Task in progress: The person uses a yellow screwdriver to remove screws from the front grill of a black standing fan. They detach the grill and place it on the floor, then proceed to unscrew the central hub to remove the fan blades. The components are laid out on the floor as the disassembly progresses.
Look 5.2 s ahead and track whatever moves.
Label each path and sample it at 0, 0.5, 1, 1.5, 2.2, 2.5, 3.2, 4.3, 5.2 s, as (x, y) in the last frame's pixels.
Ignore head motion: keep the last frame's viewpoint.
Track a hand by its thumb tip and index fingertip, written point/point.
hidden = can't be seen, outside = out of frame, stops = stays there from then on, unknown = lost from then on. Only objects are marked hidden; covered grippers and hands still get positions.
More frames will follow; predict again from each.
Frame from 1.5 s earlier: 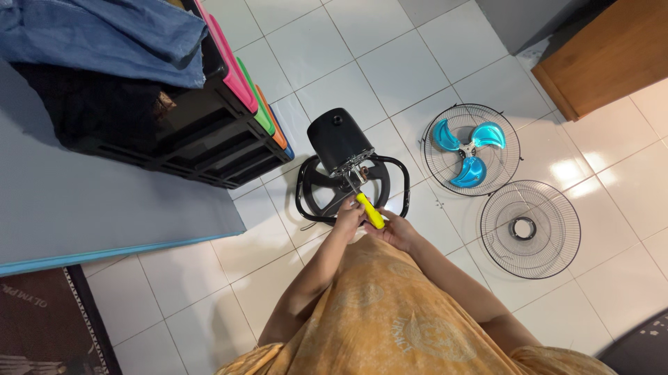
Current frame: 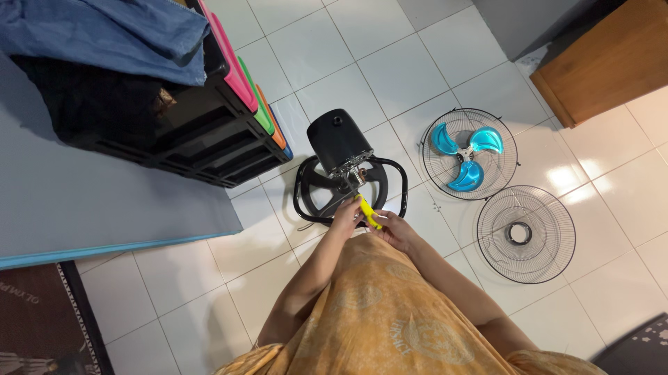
yellow-handled screwdriver: (364, 205) (365, 208) (367, 208) (367, 207) (362, 210) (361, 213) (362, 212) (363, 216) (380, 226)
left hand: (360, 198)/(363, 196) (364, 200)/(366, 196) (365, 196)/(367, 193) (356, 187)/(361, 187) (336, 177)/(342, 174) (336, 178)/(342, 175) (350, 185)/(343, 176) (345, 183)/(344, 181) (358, 192)/(361, 187)
right hand: (375, 216)/(373, 213) (378, 214)/(367, 218) (374, 219)/(375, 213) (376, 215)/(370, 212) (369, 216)/(366, 216) (368, 218)/(368, 216) (362, 220)/(364, 222) (371, 221)/(371, 222) (388, 233)/(386, 234)

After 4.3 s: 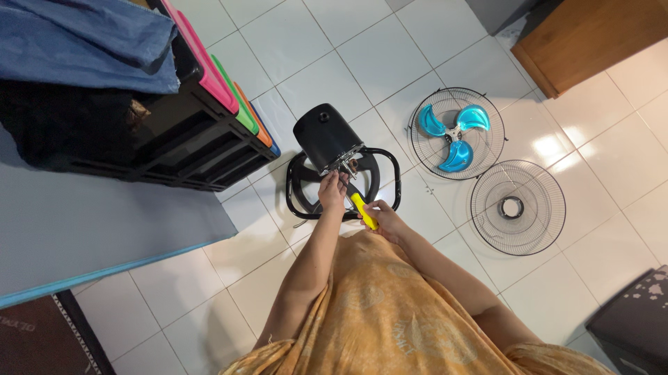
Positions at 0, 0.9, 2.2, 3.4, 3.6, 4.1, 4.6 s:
yellow-handled screwdriver: (358, 202) (375, 210) (365, 293) (385, 272) (381, 255) (392, 241) (402, 211)
left hand: (335, 172)/(335, 169) (349, 180)/(351, 173) (341, 241)/(341, 248) (361, 242)/(361, 237) (360, 234)/(358, 231) (364, 221)/(363, 219) (376, 200)/(375, 198)
right hand: (366, 206)/(367, 207) (384, 216)/(383, 217) (375, 301)/(371, 301) (391, 281)/(388, 281) (385, 264)/(383, 265) (394, 248)/(392, 248) (404, 219)/(403, 219)

